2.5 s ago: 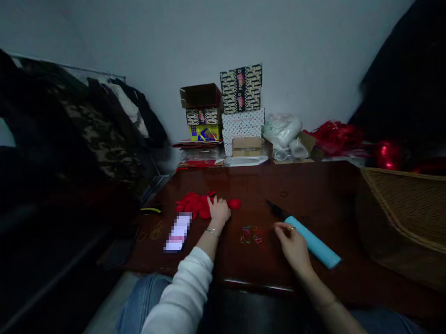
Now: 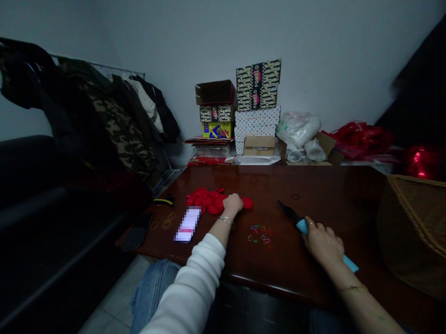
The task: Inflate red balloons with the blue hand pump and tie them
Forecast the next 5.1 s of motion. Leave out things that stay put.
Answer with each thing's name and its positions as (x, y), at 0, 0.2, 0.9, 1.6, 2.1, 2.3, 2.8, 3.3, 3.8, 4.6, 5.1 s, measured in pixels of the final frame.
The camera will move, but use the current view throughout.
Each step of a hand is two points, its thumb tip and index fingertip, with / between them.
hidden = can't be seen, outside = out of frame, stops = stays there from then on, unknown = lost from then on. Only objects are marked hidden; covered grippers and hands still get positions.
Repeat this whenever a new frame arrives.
blue hand pump: (315, 236) (315, 236) (308, 233) (301, 234) (290, 235) (288, 236) (288, 237) (287, 237) (285, 237) (283, 236) (282, 234)
red balloon: (247, 203) (240, 196) (236, 202) (235, 201) (237, 201) (237, 200) (239, 202) (239, 202) (243, 204) (246, 204) (249, 202)
left hand: (241, 200)/(242, 201) (241, 192)/(244, 193) (244, 201)/(244, 198) (243, 200)/(244, 197) (243, 199)/(244, 197) (244, 198)/(245, 196) (247, 199)/(249, 197) (250, 200)/(252, 199) (253, 200)/(256, 199) (253, 200)/(259, 199) (255, 200)/(263, 201)
right hand: (306, 232)/(308, 218) (306, 232)/(308, 218) (300, 231)/(303, 217) (294, 232)/(297, 216) (285, 236)/(285, 218) (284, 237)/(283, 219) (284, 238)/(281, 220) (283, 238)/(281, 220) (281, 237)/(280, 219) (278, 235)/(279, 219) (278, 234)/(279, 217)

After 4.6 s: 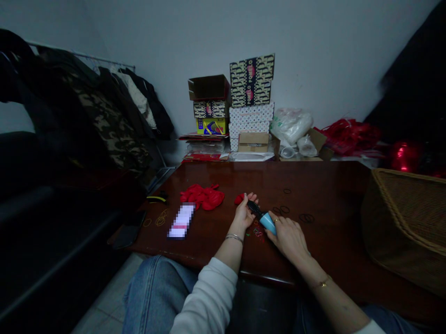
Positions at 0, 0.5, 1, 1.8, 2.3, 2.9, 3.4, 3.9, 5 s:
blue hand pump: (273, 228) (272, 226) (269, 228) (264, 230) (262, 230) (266, 227) (256, 219) (264, 230) (260, 226)
red balloon: (239, 199) (242, 197) (240, 197) (235, 193) (226, 186) (223, 179) (227, 179) (223, 178) (225, 184)
left hand: (246, 195)/(252, 194) (247, 195)/(256, 196) (243, 191)/(249, 196) (239, 186)/(242, 196) (230, 181)/(233, 189) (229, 178)/(235, 185) (233, 180)/(237, 187) (228, 178)/(233, 184) (230, 185)/(235, 190)
right hand: (269, 228)/(270, 212) (269, 227)/(270, 211) (266, 229)/(267, 212) (262, 234)/(263, 213) (264, 236)/(261, 215) (270, 237)/(267, 215) (258, 224)/(257, 206) (269, 241)/(264, 220) (262, 234)/(260, 215)

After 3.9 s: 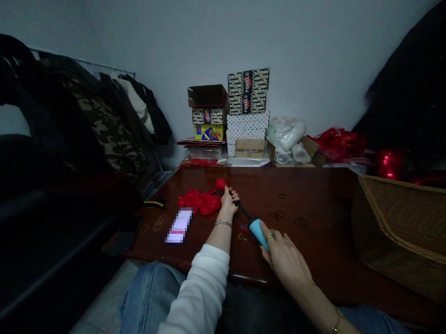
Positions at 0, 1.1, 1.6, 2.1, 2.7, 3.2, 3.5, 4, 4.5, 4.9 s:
red balloon: (221, 184) (223, 189) (225, 188) (224, 189) (216, 186) (227, 189) (224, 192) (218, 191) (225, 191) (225, 192)
left hand: (226, 184)/(231, 189) (228, 190)/(233, 195) (233, 192)/(237, 196) (233, 192)/(238, 197) (225, 190)/(228, 195) (234, 191)/(238, 196) (231, 195)/(234, 199) (226, 192)/(228, 196) (235, 195)/(237, 199) (233, 196)/(235, 199)
right hand: (265, 245)/(261, 224) (258, 238)/(256, 219) (263, 240)/(262, 220) (258, 234)/(258, 215) (265, 248)/(261, 227) (260, 236)/(258, 217) (257, 238)/(254, 219) (269, 255)/(264, 233) (260, 237)/(257, 218) (259, 241)/(256, 221)

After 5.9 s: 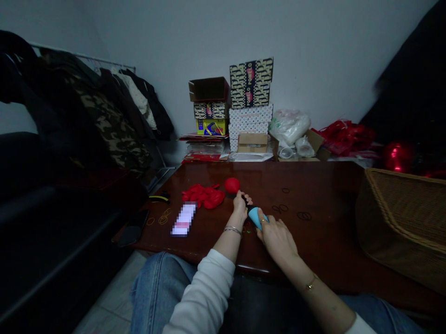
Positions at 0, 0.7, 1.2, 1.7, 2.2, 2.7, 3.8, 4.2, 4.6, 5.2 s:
blue hand pump: (259, 221) (267, 236) (260, 221) (260, 221) (260, 220) (259, 220) (260, 222) (262, 227) (266, 235) (256, 221)
red balloon: (232, 186) (224, 185) (233, 184) (233, 184) (229, 181) (232, 191) (232, 184) (228, 183) (223, 180) (230, 182)
left hand: (241, 190)/(242, 194) (232, 188)/(234, 191) (241, 188)/(243, 193) (239, 186)/(245, 193) (242, 189)/(243, 191) (238, 186)/(243, 193) (238, 188)/(243, 194) (236, 187)/(240, 192) (230, 184)/(234, 189) (237, 186)/(242, 193)
right hand: (261, 229)/(260, 211) (271, 249)/(269, 228) (262, 229)/(261, 210) (261, 227)/(261, 210) (260, 227)/(260, 209) (259, 227)/(259, 209) (261, 229)/(261, 211) (263, 236)/(263, 217) (269, 247)/(269, 226) (257, 227)/(257, 210)

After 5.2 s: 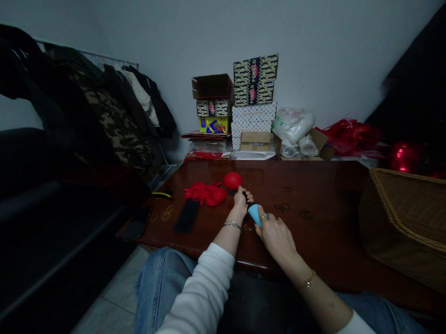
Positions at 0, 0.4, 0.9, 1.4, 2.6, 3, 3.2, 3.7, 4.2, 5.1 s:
blue hand pump: (259, 218) (263, 227) (265, 232) (258, 219) (261, 217) (265, 228) (267, 235) (265, 227) (261, 220) (269, 232)
red balloon: (233, 180) (228, 177) (224, 177) (231, 179) (235, 177) (227, 176) (223, 174) (228, 177) (234, 180) (228, 177)
left hand: (240, 184)/(245, 191) (235, 181)/(239, 187) (233, 181)/(237, 187) (240, 184)/(244, 190) (243, 183)/(247, 189) (236, 181)/(239, 186) (232, 179)/(236, 185) (236, 182)/(240, 187) (243, 186)/(247, 191) (238, 182)/(242, 187)
right hand: (259, 224)/(260, 208) (266, 237)/(265, 218) (268, 241)/(268, 222) (259, 224)/(260, 208) (261, 223)/(263, 207) (267, 238)/(267, 220) (271, 248)/(270, 227) (267, 236)/(267, 218) (262, 226)/(264, 210) (271, 242)/(271, 223)

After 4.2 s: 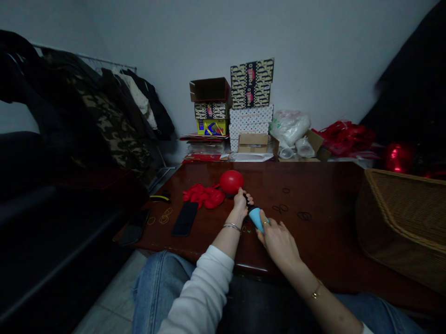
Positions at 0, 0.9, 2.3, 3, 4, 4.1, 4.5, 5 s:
blue hand pump: (259, 222) (267, 234) (266, 233) (263, 227) (262, 223) (261, 221) (263, 226) (267, 235)
right hand: (260, 228)/(261, 212) (269, 244)/(269, 225) (268, 242)/(269, 224) (264, 236)/(266, 218) (263, 231)/(265, 214) (262, 228)/(264, 211) (263, 234)/(265, 217) (270, 245)/(270, 227)

